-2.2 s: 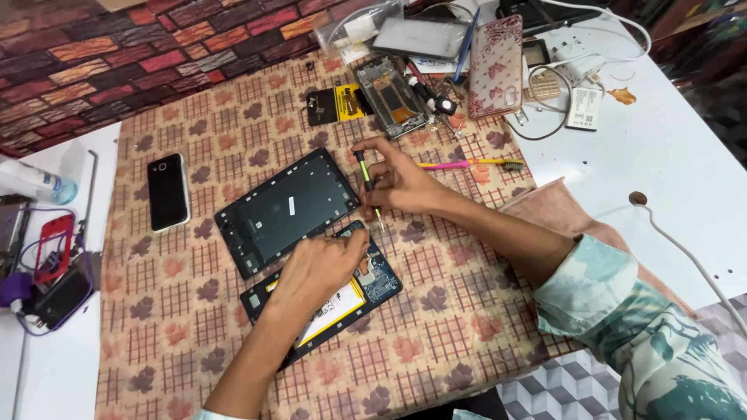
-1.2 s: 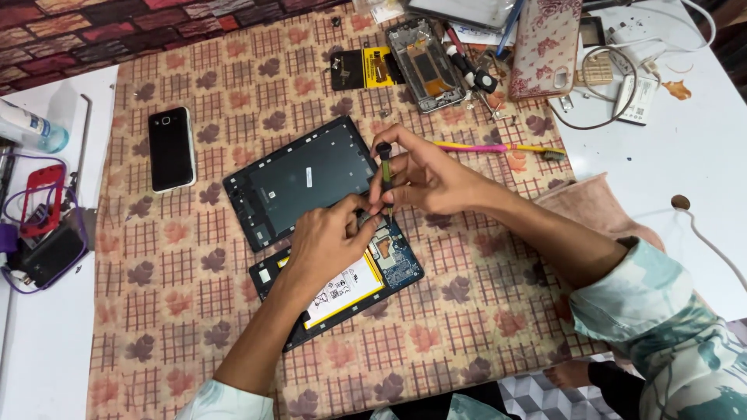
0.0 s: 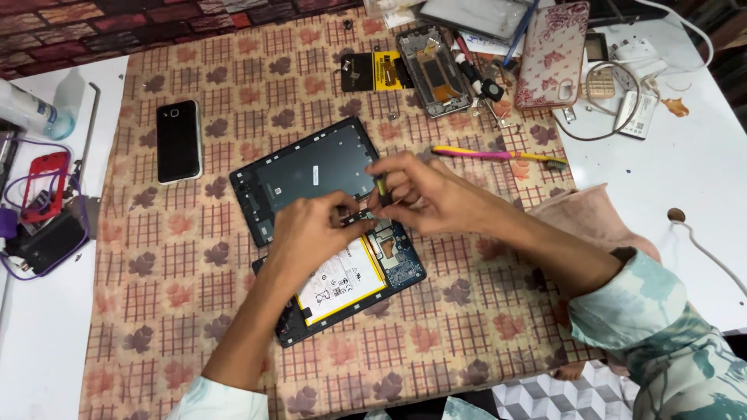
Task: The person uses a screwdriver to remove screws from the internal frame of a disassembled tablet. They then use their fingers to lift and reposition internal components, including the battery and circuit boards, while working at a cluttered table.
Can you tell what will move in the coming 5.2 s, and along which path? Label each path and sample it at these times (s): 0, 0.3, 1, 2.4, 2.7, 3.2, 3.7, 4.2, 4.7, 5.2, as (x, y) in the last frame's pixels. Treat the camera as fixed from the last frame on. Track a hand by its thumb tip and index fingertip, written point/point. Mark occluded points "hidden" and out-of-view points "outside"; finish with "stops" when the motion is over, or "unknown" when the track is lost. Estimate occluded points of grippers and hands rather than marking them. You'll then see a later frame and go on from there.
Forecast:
black and green precision screwdriver: (383, 192) (387, 202) (382, 201) (379, 188) (384, 189) (384, 190) (409, 154) (408, 158) (407, 148) (397, 199)
left hand: (371, 227)/(355, 213) (362, 231)/(355, 214) (358, 223)/(353, 214) (363, 223)/(364, 212) (363, 225)/(364, 213) (379, 231)/(378, 217) (391, 239)/(397, 215) (316, 181)/(308, 184) (350, 230)/(342, 219) (369, 259)/(358, 221)
right hand: (386, 209)/(373, 170) (382, 219)/(377, 180) (392, 217)/(365, 181) (390, 216)/(361, 166) (388, 215)/(368, 164) (395, 213)/(369, 166) (407, 170)/(408, 108) (408, 172)/(404, 115) (403, 162)/(416, 96) (391, 217)/(408, 176)

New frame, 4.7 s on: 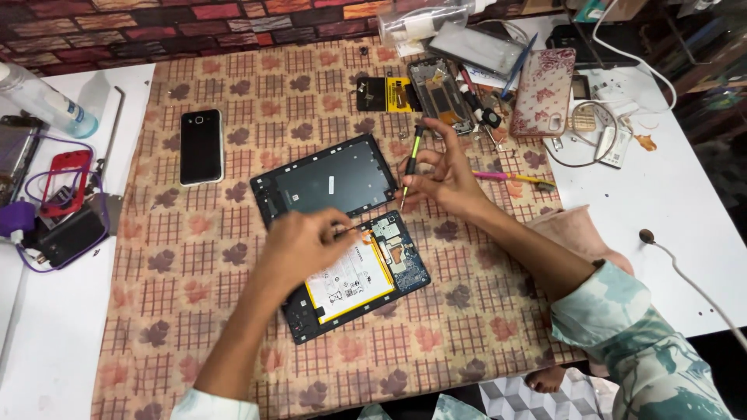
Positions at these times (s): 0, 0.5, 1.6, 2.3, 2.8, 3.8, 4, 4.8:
black and green precision screwdriver: (411, 165) (402, 211) (407, 225) (404, 239) (396, 242) (387, 247) stops
left hand: (353, 238)/(345, 227) (370, 268)/(360, 231) (368, 268)/(358, 233) (367, 267)/(358, 234) (377, 280)/(356, 220) (354, 246)/(354, 226) stops
right hand: (407, 177)/(422, 118) (394, 228)/(415, 189) (399, 244)/(418, 206) (394, 255)/(407, 221) (394, 261)/(397, 224) (387, 263)/(381, 235) (388, 271)/(386, 236) (388, 263)/(375, 236)

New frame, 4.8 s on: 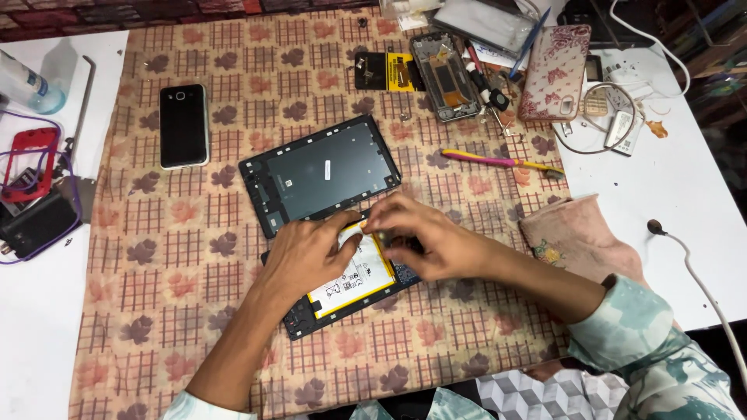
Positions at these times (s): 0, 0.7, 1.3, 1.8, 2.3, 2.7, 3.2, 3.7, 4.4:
black and green precision screwdriver: (386, 236) (389, 224) (386, 234) (382, 235) (382, 238) (391, 230) (392, 226) (394, 225) (398, 218)
left hand: (352, 241)/(352, 216) (355, 240)/(355, 216) (356, 239)/(360, 226) (360, 255)/(358, 256) (363, 271)/(356, 274) (348, 280)/(343, 288) (359, 288)/(352, 296) (361, 326)/(353, 336) (305, 384)/(300, 376)
right hand: (390, 254)/(378, 227) (389, 248)/(383, 208) (384, 247)/(373, 210) (391, 252)/(374, 223) (388, 254)/(376, 226) (388, 245)/(380, 204) (389, 254)/(388, 207) (395, 244)/(385, 200) (397, 243)/(389, 192)

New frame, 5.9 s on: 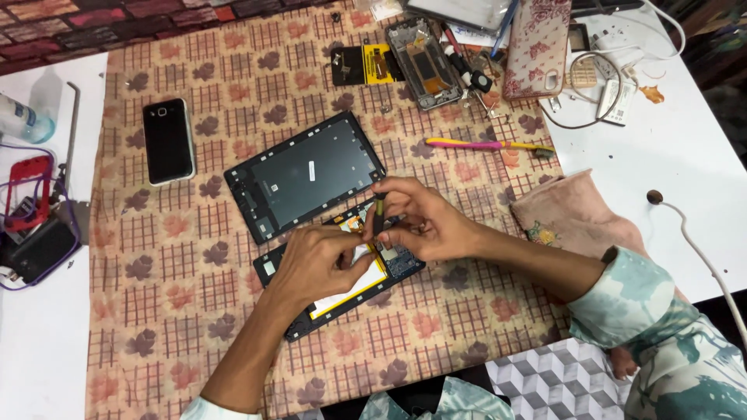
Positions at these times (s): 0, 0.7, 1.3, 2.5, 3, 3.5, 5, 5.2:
black and green precision screwdriver: (378, 217) (383, 204) (384, 209) (383, 206) (398, 193) (404, 199) (388, 210) (386, 220)
left hand: (366, 260)/(363, 247) (371, 256)/(371, 244) (364, 257)/(376, 247) (296, 194)/(303, 187) (354, 250)/(348, 222) (349, 244)/(343, 218) stops
right hand: (386, 241)/(371, 188) (386, 228)/(381, 171) (385, 230)/(384, 178) (384, 233)/(384, 172) (394, 213)/(409, 157) (401, 214)/(405, 168) (386, 235)/(374, 181) (392, 236)/(370, 201)

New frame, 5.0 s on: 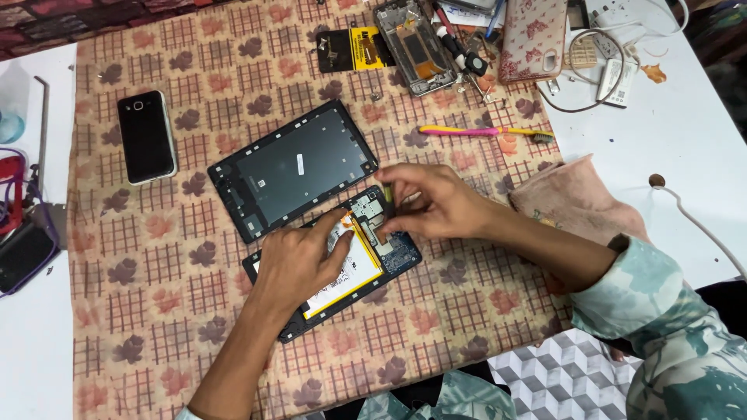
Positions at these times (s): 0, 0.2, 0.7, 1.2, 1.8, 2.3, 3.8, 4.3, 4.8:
left hand: (346, 235)/(341, 209) (346, 235)/(339, 209) (344, 235)/(340, 209) (346, 235)/(342, 209) (349, 235)/(344, 209) (348, 238)/(343, 210) (378, 259)/(381, 238) (381, 257)/(383, 240) (385, 256)/(385, 239)
right hand: (388, 228)/(372, 173) (394, 230)/(369, 195) (394, 224)/(370, 184) (390, 226)/(369, 187) (390, 232)/(380, 191) (395, 231)/(392, 191) (396, 223)/(384, 179) (399, 229)/(380, 184) (385, 220)/(375, 171)

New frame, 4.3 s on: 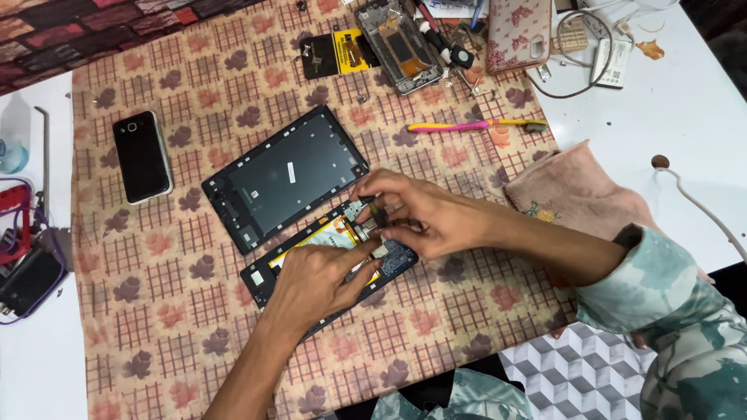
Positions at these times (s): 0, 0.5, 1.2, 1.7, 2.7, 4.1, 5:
black and green precision screwdriver: (377, 215) (379, 210) (376, 212) (375, 216) (397, 161) (369, 264) (355, 269)
left hand: (373, 264)/(374, 246) (376, 262)/(376, 246) (373, 261)/(372, 240) (372, 261)/(366, 229) (316, 201)/(318, 194) (350, 248)/(337, 213) (343, 247)/(337, 209)
right hand: (388, 235)/(363, 192) (375, 227)/(360, 179) (385, 233)/(354, 186) (384, 234)/(360, 192) (386, 189)/(406, 110) (369, 273)/(372, 263) (362, 279)/(342, 258)

